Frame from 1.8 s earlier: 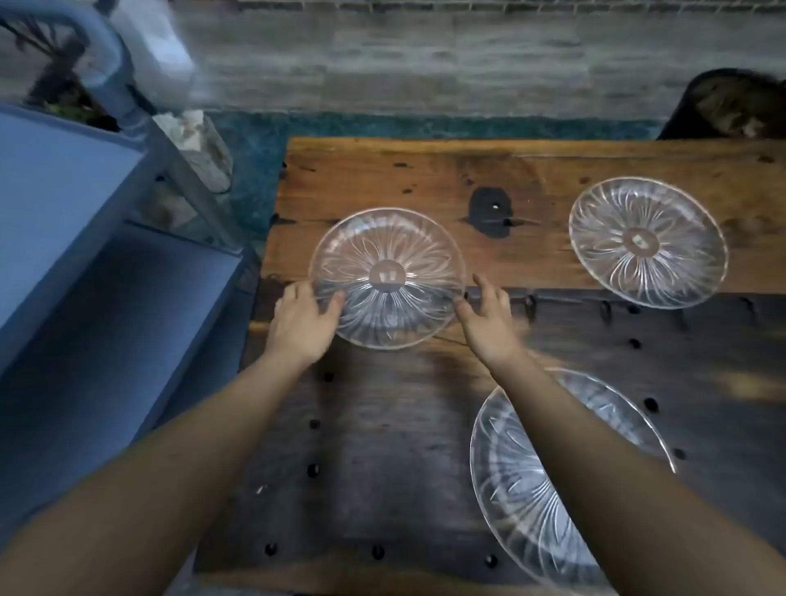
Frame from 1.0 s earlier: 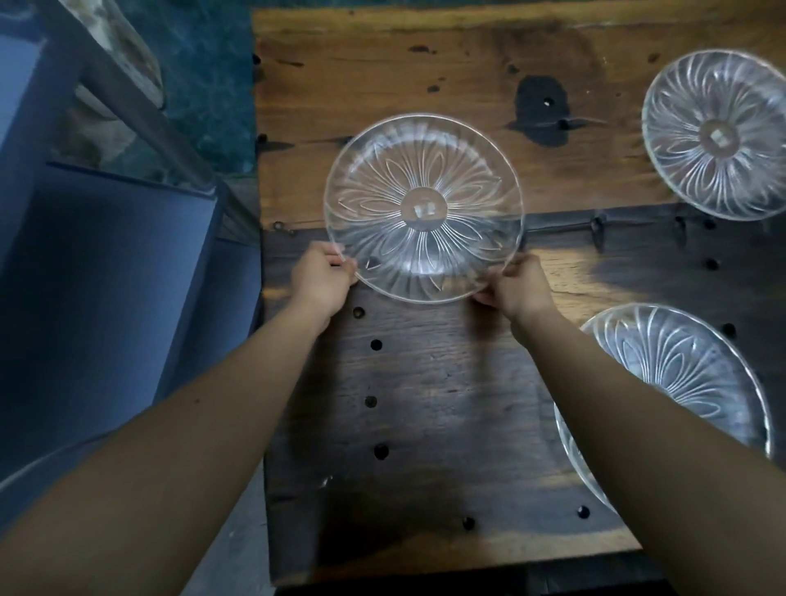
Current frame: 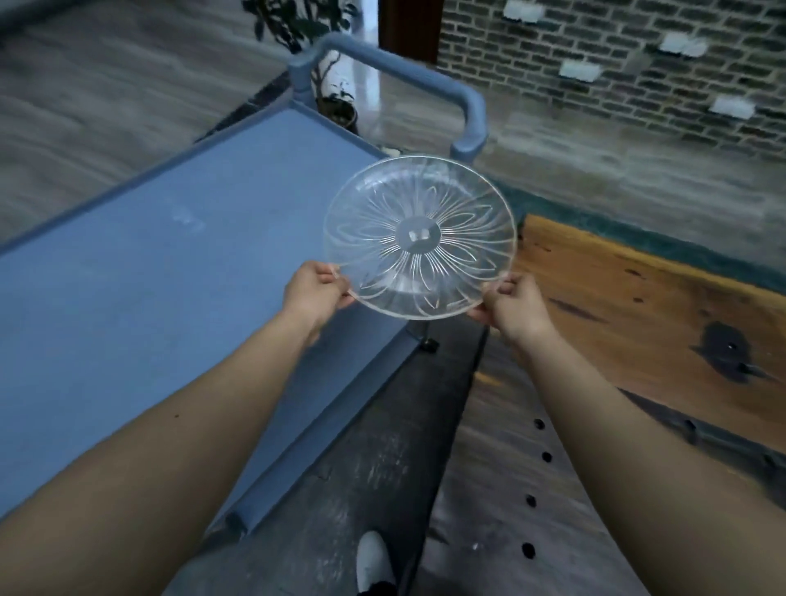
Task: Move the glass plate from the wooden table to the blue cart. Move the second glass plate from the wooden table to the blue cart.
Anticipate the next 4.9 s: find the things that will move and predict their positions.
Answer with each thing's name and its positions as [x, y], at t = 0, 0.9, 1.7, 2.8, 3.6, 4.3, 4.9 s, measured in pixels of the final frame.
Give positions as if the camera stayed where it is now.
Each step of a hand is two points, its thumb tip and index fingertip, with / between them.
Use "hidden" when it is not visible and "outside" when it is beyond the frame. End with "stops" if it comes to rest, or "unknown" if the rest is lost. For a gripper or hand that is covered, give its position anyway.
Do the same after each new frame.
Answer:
clear glass plate with flower pattern: [420, 236] [173, 256] [163, 259] stops
clear glass plate with flower pattern: outside outside outside outside outside outside [703, 459]
left hand: [345, 281]/[339, 272] [127, 325]/[123, 321] [124, 313]/[94, 311] [668, 406]/[641, 360] [738, 536]/[709, 515] [722, 546]/[722, 556] [566, 381]/[567, 394]
right hand: [483, 286]/[496, 278] [264, 274]/[268, 262] [279, 269]/[291, 247] [750, 440]/[782, 416] outside outside outside

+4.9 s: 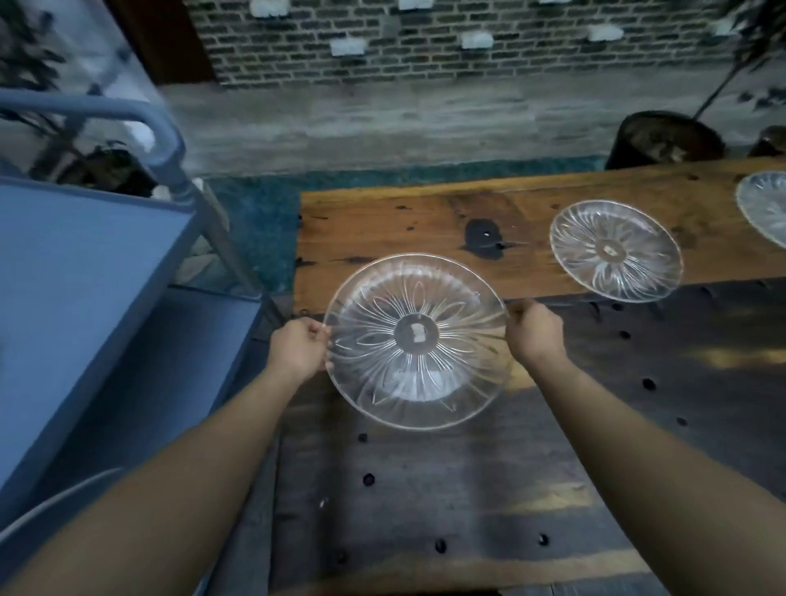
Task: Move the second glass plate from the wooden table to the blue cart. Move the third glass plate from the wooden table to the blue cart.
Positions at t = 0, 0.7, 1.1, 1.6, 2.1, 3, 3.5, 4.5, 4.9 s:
clear glass plate with flower pattern: [418, 338] [32, 363] outside outside outside outside stops
left hand: [325, 328]/[328, 338] outside outside outside outside [30, 329]/[20, 313] [313, 254]/[299, 236] [568, 263]/[548, 258] [566, 252]/[550, 250]
right hand: [520, 321]/[512, 317] [129, 278]/[134, 274] outside outside outside [153, 265]/[183, 237] [454, 258]/[479, 240] [681, 287]/[690, 288] [670, 288]/[669, 294]

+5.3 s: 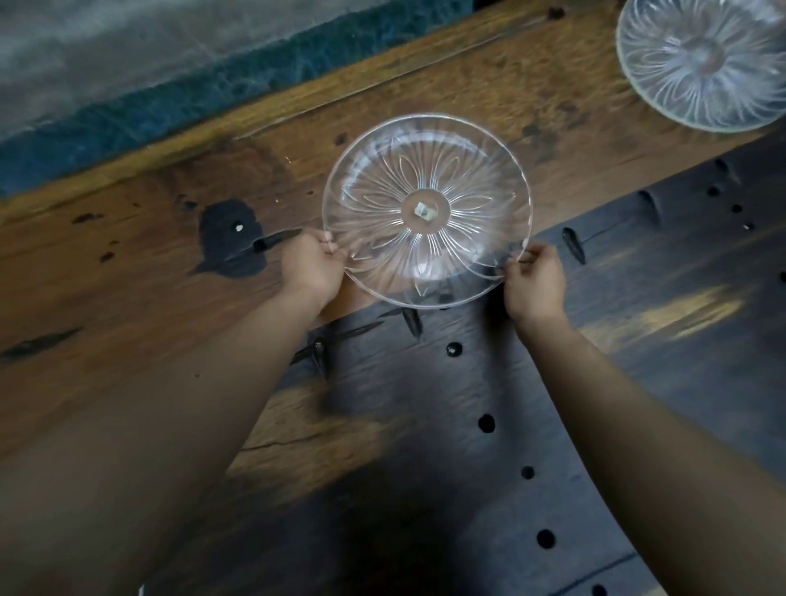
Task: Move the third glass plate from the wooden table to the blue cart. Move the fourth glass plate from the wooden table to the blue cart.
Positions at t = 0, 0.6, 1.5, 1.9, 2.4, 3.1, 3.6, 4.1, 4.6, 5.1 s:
clear glass plate with flower pattern: [426, 210] [317, 229] outside outside outside outside outside outside outside hidden
left hand: [344, 249]/[331, 241] [173, 316]/[156, 304] outside outside unknown
right hand: [513, 260]/[523, 250] [435, 305]/[452, 283] outside outside outside outside outside outside outside outside

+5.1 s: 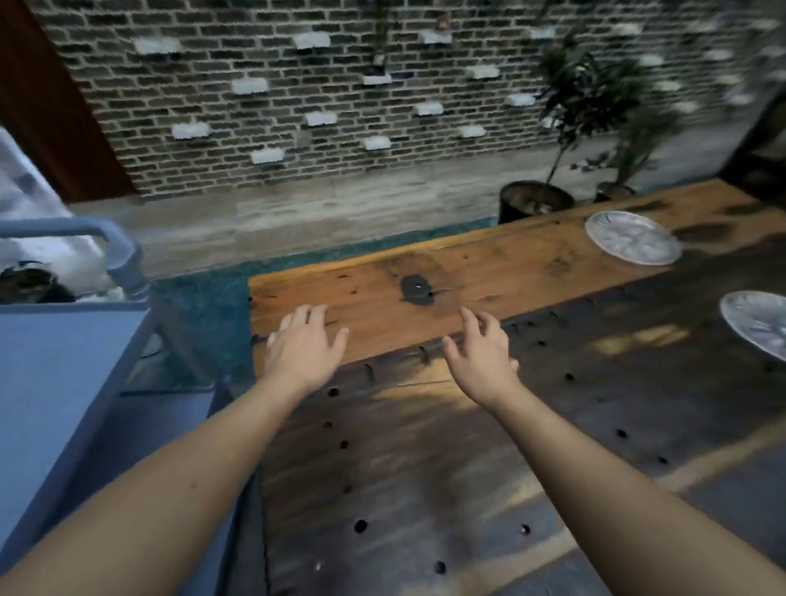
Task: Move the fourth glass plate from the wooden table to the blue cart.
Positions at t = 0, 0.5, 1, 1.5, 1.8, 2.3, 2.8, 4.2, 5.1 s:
clear glass plate with flower pattern: [759, 323] [759, 323] [759, 323] [759, 323] [759, 323] [759, 323] [784, 341] [635, 319] [445, 492]
left hand: [344, 327]/[323, 307] [579, 351]/[551, 330] [731, 377]/[698, 354] [748, 354]/[716, 341] [772, 345]/[737, 335] [781, 330]/[749, 323] [747, 329]/[725, 325] [614, 353]/[601, 354] outside
right hand: [447, 332]/[463, 308] [693, 389]/[707, 373] outside outside outside outside outside [722, 309]/[706, 297] [518, 412]/[499, 394]

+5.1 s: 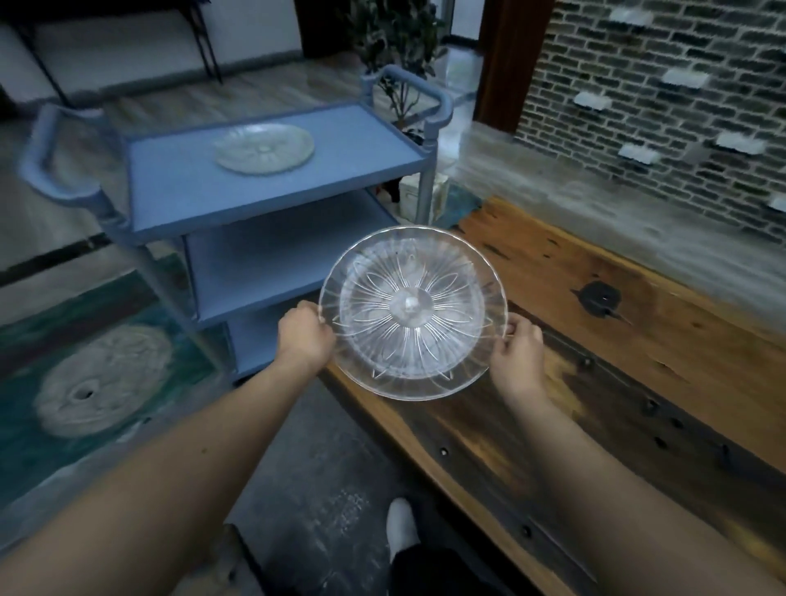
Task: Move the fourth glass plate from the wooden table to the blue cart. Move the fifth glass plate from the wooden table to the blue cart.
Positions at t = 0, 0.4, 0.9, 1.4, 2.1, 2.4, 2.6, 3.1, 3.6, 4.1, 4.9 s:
clear glass plate with flower pattern: [413, 311] [340, 266] [295, 203] [255, 153] [251, 135] [252, 138] [255, 139] [251, 137] [251, 137] hidden hidden
left hand: [316, 321]/[317, 317] [256, 281]/[258, 283] [218, 215]/[220, 220] [192, 162]/[193, 164] [200, 142]/[202, 145] [201, 143]/[204, 148] [206, 143]/[209, 149] [244, 126]/[242, 119] [334, 140]/[337, 131] [471, 204]/[479, 189] outside
right hand: [501, 333]/[506, 316] [415, 276]/[415, 263] [365, 213]/[365, 206] [312, 162]/[316, 157] [298, 145]/[303, 145] [300, 149]/[304, 153] [301, 150]/[306, 154] [313, 134]/[332, 131] [387, 148]/[414, 144] [535, 251]/[576, 250] outside

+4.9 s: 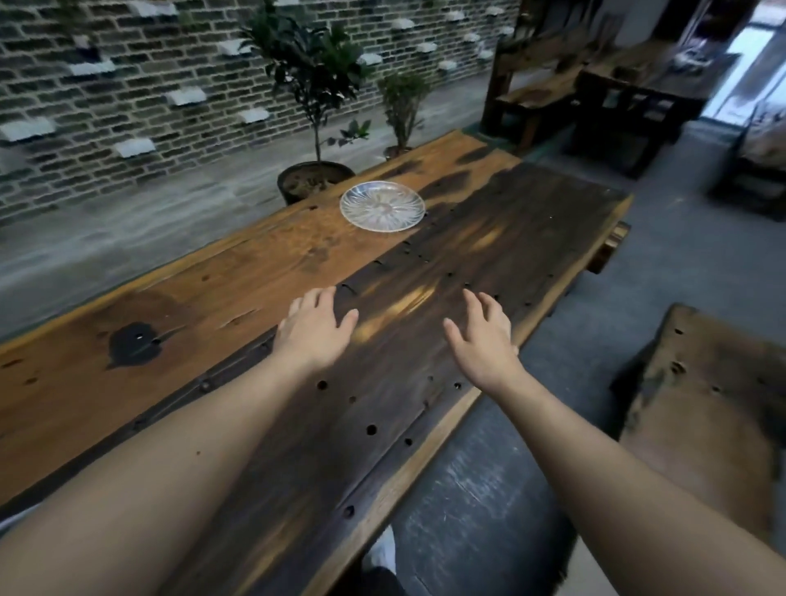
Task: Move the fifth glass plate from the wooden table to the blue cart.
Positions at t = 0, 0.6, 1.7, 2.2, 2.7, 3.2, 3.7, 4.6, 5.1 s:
clear glass plate with flower pattern: [382, 206] [382, 206] [382, 206] [385, 207] [384, 210] [364, 187] [297, 214] outside outside
left hand: [354, 308]/[330, 287] [388, 249]/[366, 247] [388, 210]/[371, 218] [369, 222]/[360, 228] [367, 230]/[358, 228] [352, 214]/[338, 212] [298, 261]/[276, 265] outside unknown
right hand: [448, 316]/[467, 289] [468, 242]/[479, 230] [439, 191]/[441, 189] [423, 207]/[426, 206] [428, 210]/[428, 210] [421, 186]/[418, 184] [374, 202]/[366, 198] [89, 464]/[63, 446] outside

